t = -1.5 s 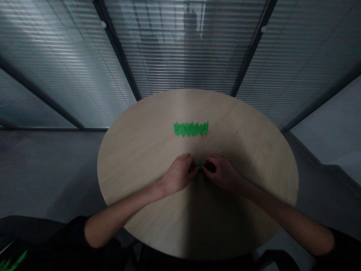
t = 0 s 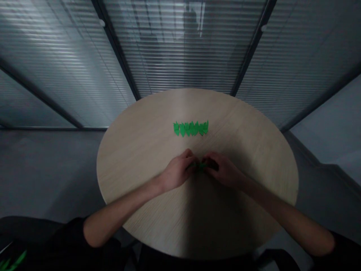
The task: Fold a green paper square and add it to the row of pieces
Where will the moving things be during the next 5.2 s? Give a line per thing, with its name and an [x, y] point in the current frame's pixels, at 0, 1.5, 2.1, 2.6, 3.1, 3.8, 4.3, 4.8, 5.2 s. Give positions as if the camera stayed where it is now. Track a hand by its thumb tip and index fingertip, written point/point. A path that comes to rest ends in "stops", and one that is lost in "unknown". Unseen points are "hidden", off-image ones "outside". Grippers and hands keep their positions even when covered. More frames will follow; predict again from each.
left hand: [194, 167]/[199, 168] [193, 178]/[203, 174] [199, 177]/[199, 170] [193, 169]/[198, 166] [197, 170]/[198, 170] [196, 169]/[196, 170] stops
right hand: [207, 169]/[203, 164] [206, 168]/[200, 166] [205, 172]/[203, 174] [205, 168]/[200, 167] [205, 169]/[200, 168] [203, 168]/[201, 169] [203, 169]/[202, 170] [203, 167]/[204, 168] [203, 166]/[206, 169]

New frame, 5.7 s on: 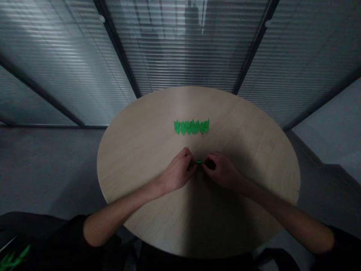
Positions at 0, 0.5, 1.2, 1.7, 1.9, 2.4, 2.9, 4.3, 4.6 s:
left hand: [195, 166]/[194, 168] [194, 165]/[194, 163] [195, 163]/[195, 162] [193, 164]/[194, 164] [192, 164]/[194, 164] [194, 164]/[197, 160] [194, 167]/[197, 163] [198, 171]/[201, 172] [198, 170]/[198, 171]
right hand: [203, 165]/[206, 167] [204, 164]/[206, 162] [204, 165]/[206, 162] [207, 165]/[206, 160] [205, 163]/[205, 159] [204, 164]/[202, 161] [205, 166]/[201, 160] [204, 171]/[202, 172] [205, 170]/[204, 170]

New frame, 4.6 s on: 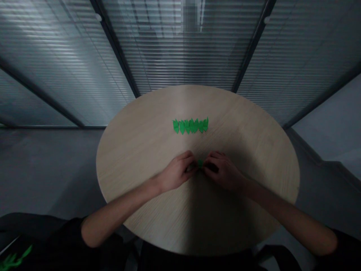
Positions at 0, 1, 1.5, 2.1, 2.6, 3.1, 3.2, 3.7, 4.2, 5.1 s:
right hand: [204, 168]/[203, 169] [203, 166]/[206, 168] [203, 166]/[208, 168] [204, 166]/[209, 168] [203, 166]/[208, 167] [206, 166]/[206, 160] [206, 166]/[205, 159] [207, 167]/[202, 159] [207, 167]/[202, 160] [203, 171]/[198, 167]

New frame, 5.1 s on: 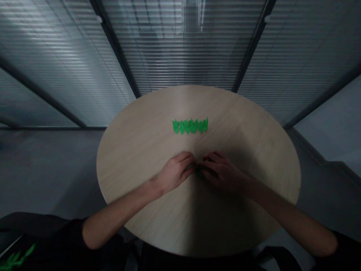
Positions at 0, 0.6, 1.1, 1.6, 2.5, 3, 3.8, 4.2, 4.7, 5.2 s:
left hand: [196, 166]/[196, 168] [196, 165]/[194, 164] [196, 168]/[198, 169] [195, 166]/[195, 168] [194, 165]/[193, 167] [194, 165]/[193, 167] [192, 164]/[190, 164] [195, 163]/[193, 163] [190, 163]/[190, 161] [194, 164]/[195, 158]
right hand: [203, 171]/[197, 167] [201, 170]/[199, 166] [203, 168]/[201, 168] [201, 166]/[201, 168] [201, 165]/[203, 167] [201, 165]/[205, 167] [202, 165]/[202, 156] [201, 165]/[201, 156] [204, 165]/[201, 157] [204, 165]/[203, 162]

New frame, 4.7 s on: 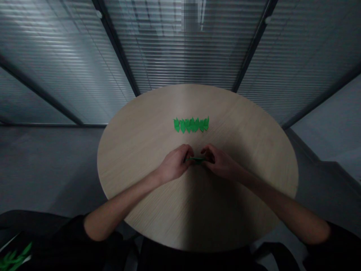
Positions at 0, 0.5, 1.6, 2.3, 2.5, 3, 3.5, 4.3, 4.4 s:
partly folded green origami paper: [198, 160] [196, 159] [200, 153] stops
left hand: [191, 161]/[190, 159] [194, 162]/[195, 156] [202, 159]/[199, 160] [199, 154]/[198, 155] [199, 154]/[196, 152] [203, 156]/[194, 158] stops
right hand: [204, 163]/[202, 155] [204, 162]/[203, 160] [202, 156]/[201, 156] [202, 153]/[203, 156] [201, 154]/[202, 156] [201, 158]/[202, 156] [200, 158]/[201, 156] [202, 157]/[202, 155] [202, 156]/[202, 155]

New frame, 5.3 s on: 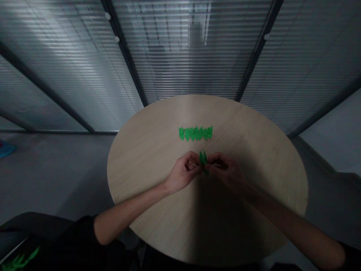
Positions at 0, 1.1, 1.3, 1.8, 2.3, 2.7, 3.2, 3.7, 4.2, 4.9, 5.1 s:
left hand: [207, 168]/[198, 165] [204, 169]/[200, 169] [207, 173]/[201, 171] [203, 174]/[201, 171] [209, 174]/[200, 170] [207, 174]/[201, 170] [201, 172]/[202, 168] [204, 167]/[202, 166] stops

